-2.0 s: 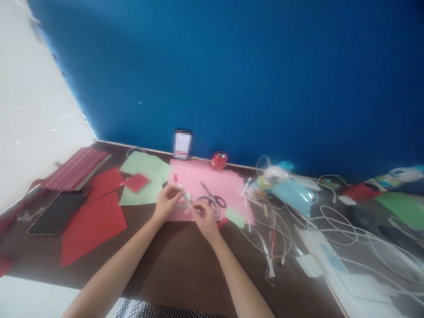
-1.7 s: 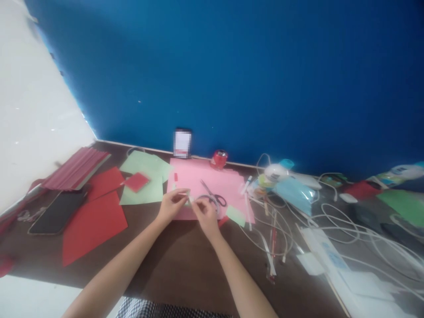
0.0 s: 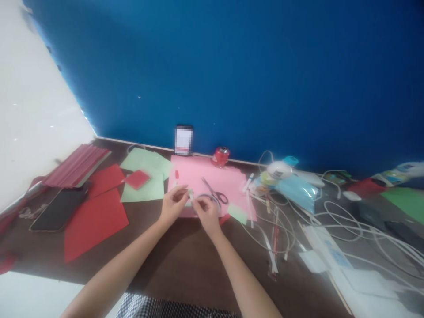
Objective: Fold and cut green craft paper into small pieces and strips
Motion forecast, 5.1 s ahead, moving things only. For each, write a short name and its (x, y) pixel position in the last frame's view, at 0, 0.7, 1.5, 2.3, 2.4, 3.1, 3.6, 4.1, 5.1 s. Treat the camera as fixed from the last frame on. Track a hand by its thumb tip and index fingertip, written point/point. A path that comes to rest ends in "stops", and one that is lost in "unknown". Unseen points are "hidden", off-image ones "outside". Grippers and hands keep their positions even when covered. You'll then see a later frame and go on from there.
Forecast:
light green paper strip: (191, 197) (192, 197) (191, 199) (189, 197) (189, 197) (189, 195) (186, 191) (180, 186) (175, 185)
left hand: (189, 194)/(188, 187) (189, 194)/(189, 188) (190, 195)/(189, 190) (187, 193)/(186, 191) (187, 193)/(185, 189) (186, 191)/(190, 190) (182, 188)/(186, 186) (172, 181)/(177, 179) (165, 175)/(169, 176)
right hand: (194, 200)/(194, 206) (194, 199)/(194, 205) (193, 199)/(193, 205) (191, 200)/(195, 198) (192, 200)/(198, 197) (193, 199)/(197, 196) (197, 198)/(201, 196) (192, 206)/(194, 203) (197, 204)/(197, 200)

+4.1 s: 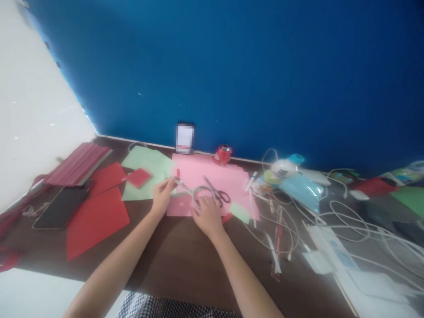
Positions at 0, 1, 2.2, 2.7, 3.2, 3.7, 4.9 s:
white tape roll: (203, 196) (204, 204) (213, 193) (210, 197) (207, 199) (207, 198) (206, 196)
left hand: (173, 180)/(178, 178) (166, 174)/(170, 174) (165, 174)/(169, 174) (164, 173)/(168, 172) (163, 172)/(166, 173) (162, 172)/(166, 173) (175, 178)/(178, 177)
right hand: (194, 205)/(195, 202) (199, 202)/(198, 199) (202, 198)/(205, 196) (207, 198)/(207, 190) (211, 203)/(196, 196) stops

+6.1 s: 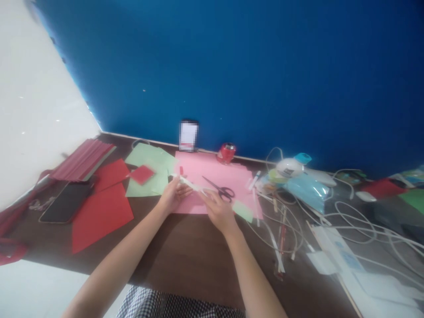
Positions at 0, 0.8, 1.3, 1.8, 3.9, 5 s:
white tape roll: (208, 196) (210, 200) (208, 200) (207, 201) (223, 197) (206, 204)
light green paper strip: (184, 180) (187, 180) (192, 188) (192, 188) hidden hidden
left hand: (182, 175)/(186, 176) (187, 182)/(187, 176) (196, 198)/(200, 197) (194, 198)/(199, 197) unknown
right hand: (210, 200)/(199, 192) (206, 196)/(203, 194) (205, 198)/(201, 196) (203, 198)/(199, 193) (222, 194)/(219, 190) (204, 199)/(200, 196)

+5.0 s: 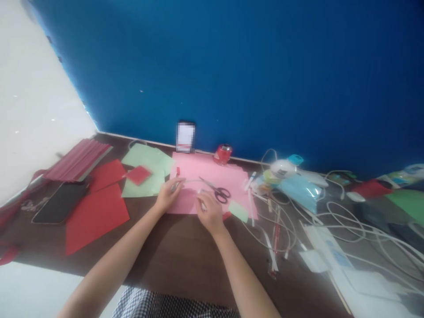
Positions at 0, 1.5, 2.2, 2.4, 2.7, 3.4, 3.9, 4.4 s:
white tape roll: (202, 204) (202, 201) (196, 200) (197, 201) (198, 199) (206, 193) (207, 193) (203, 194)
light green paper strip: (176, 185) (180, 191) (182, 191) (182, 186) (185, 183) stops
left hand: (181, 183)/(185, 180) (190, 195)/(197, 192) (186, 189)/(191, 187) (183, 186)/(187, 183) (181, 183)/(185, 181) (180, 180)/(184, 180) (180, 180)/(182, 181) (181, 179)/(186, 180)
right hand: (200, 199)/(196, 197) (198, 195)/(197, 191) (194, 199)/(194, 187) (194, 199)/(192, 191) (196, 197)/(194, 190) (204, 196)/(197, 191) (208, 196)/(198, 187) (205, 197)/(196, 190)

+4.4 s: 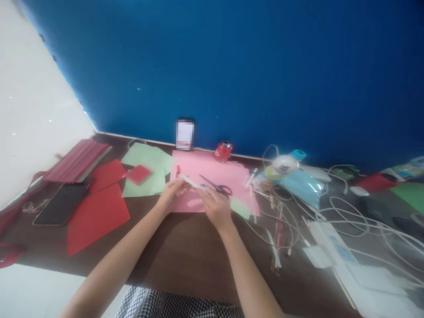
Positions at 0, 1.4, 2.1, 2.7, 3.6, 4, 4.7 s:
light green paper strip: (187, 180) (185, 182) (185, 180) (183, 180) (182, 178) (178, 177) (178, 177)

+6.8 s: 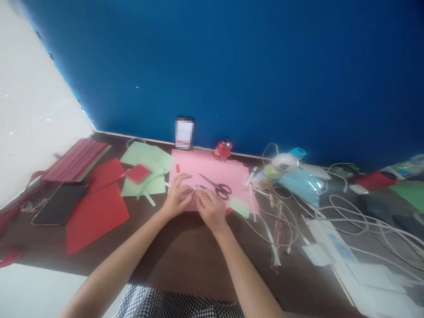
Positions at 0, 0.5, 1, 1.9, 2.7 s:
light green paper strip: (184, 186) (158, 175) (155, 177) (150, 180) (150, 180)
light green paper strip: hidden (172, 188) (172, 188) (177, 182) (185, 182)
left hand: (191, 193)/(194, 194) (147, 166)/(149, 162) unknown
right hand: (199, 195)/(195, 191) (208, 194)/(205, 189) (208, 192)/(204, 187) (205, 193)/(202, 187) (199, 197)/(192, 189)

